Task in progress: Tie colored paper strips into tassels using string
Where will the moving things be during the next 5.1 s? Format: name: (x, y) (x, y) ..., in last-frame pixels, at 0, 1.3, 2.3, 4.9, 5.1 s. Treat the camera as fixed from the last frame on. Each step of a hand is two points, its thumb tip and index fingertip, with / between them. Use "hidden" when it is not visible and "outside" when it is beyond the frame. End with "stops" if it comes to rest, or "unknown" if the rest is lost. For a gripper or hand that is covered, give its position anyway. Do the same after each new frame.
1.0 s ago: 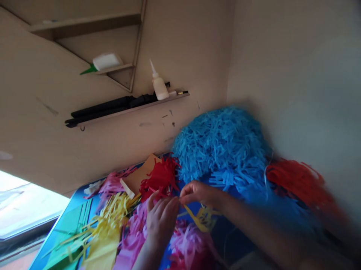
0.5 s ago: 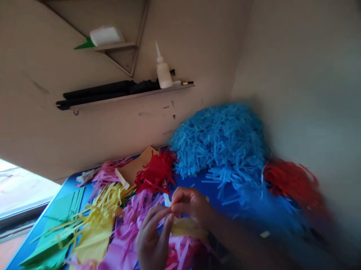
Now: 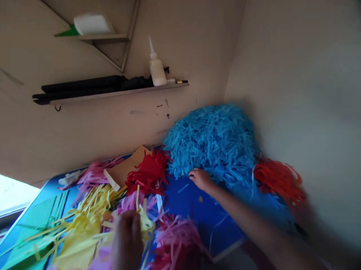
yellow paper tassel: hidden hidden hidden (212, 249) (195, 266)
white string: (253, 173) (253, 173) (253, 173) hidden (226, 211)
right hand: (191, 177)/(189, 177) (182, 217)/(182, 219) (186, 221)/(183, 222) (203, 205)/(199, 210) (192, 196)/(190, 206)

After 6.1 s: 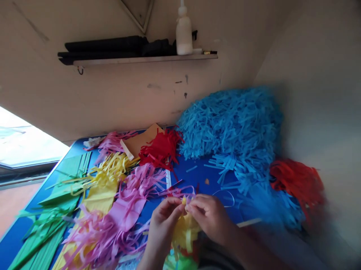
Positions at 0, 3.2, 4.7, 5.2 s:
yellow paper tassel: (185, 229) (143, 228) hidden hidden
green fringed paper sheet: hidden (44, 235) (64, 201) (64, 193)
left hand: (184, 205)/(181, 205) (36, 238)/(43, 233) (74, 209)/(84, 190) (78, 189)/(73, 193)
right hand: (188, 205)/(188, 217) (137, 189)/(147, 188) (82, 183)/(86, 183) (77, 180)/(82, 180)

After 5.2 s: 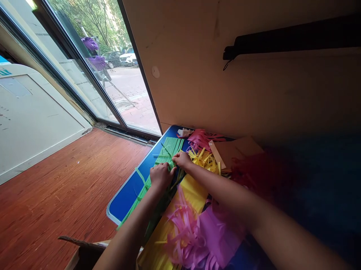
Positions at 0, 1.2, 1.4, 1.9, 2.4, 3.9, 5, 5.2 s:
green fringed paper sheet: (162, 164) (166, 166) (166, 166) (168, 163) (163, 165) (162, 171) (163, 168) (163, 166)
left hand: (174, 167)/(167, 167) (169, 165)/(168, 169) (170, 162)/(168, 165) (171, 159)/(171, 161) (166, 170)/(168, 171) (171, 182)/(167, 181) (161, 173)/(160, 172) (162, 173)/(160, 172)
right hand: (171, 157)/(172, 158) (175, 168)/(174, 167) (175, 169)/(174, 169) (180, 165)/(180, 169) (181, 166)/(179, 164) (178, 174)/(177, 175) (171, 178)/(169, 176) (170, 180)/(165, 174)

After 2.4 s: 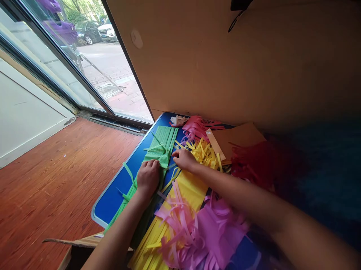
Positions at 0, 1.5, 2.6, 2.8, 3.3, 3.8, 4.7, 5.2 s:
green fringed paper sheet: (155, 159) (153, 166) (153, 163) (153, 161) (126, 153) (67, 13) (331, 199) (314, 227)
left hand: (158, 165)/(160, 165) (164, 177)/(159, 176) (151, 168)/(150, 167) (153, 169)/(151, 167) (101, 138)/(107, 143) outside/(67, 5) (264, 211)/(324, 214) (296, 234)/(309, 232)
right hand: (175, 159)/(172, 157) (172, 168)/(171, 169) (163, 173)/(162, 171) (162, 176)/(157, 169) (159, 176)/(154, 170) (158, 174)/(154, 172) outside unknown

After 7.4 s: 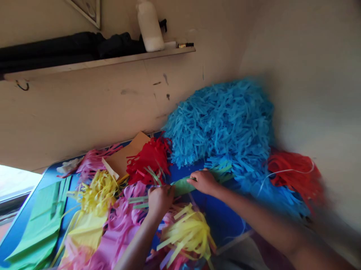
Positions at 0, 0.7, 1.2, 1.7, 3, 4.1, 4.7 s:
left hand: (173, 186)/(172, 192) (172, 187)/(170, 191) (173, 187)/(175, 181) (177, 198)/(180, 192) (178, 195)/(179, 195) (171, 189)/(169, 191) (177, 192)/(177, 190)
right hand: (188, 180)/(191, 182) (188, 179)/(191, 179) (188, 178)/(191, 176) (194, 185)/(192, 185) (190, 187)/(187, 187) (190, 177)/(195, 176) (190, 178)/(192, 181)

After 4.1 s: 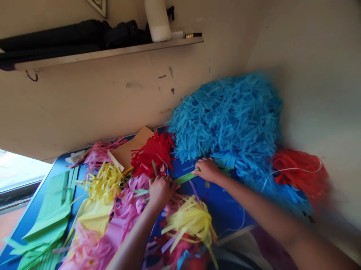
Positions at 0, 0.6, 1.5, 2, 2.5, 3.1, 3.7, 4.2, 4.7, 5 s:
green fringed paper sheet: (184, 178) (184, 177) (183, 177) (181, 177) (180, 175) (182, 178) (184, 177) (182, 177) (187, 218) (192, 251)
left hand: (173, 182)/(171, 183) (179, 185)/(180, 183) (172, 182)/(171, 184) (174, 184)/(179, 183) (176, 177)/(177, 179) (172, 183)/(174, 183) (175, 181)/(180, 178) (181, 182)/(182, 185) (169, 209)/(178, 207) (170, 229)/(175, 226)
right hand: (193, 171)/(197, 170) (192, 173)/(194, 175) (192, 170)/(194, 170) (188, 175)/(188, 175) (183, 174)/(184, 172) (191, 173)/(194, 173) (192, 172)/(192, 170) (186, 175)/(188, 178) (174, 212)/(180, 214) (175, 238)/(183, 232)

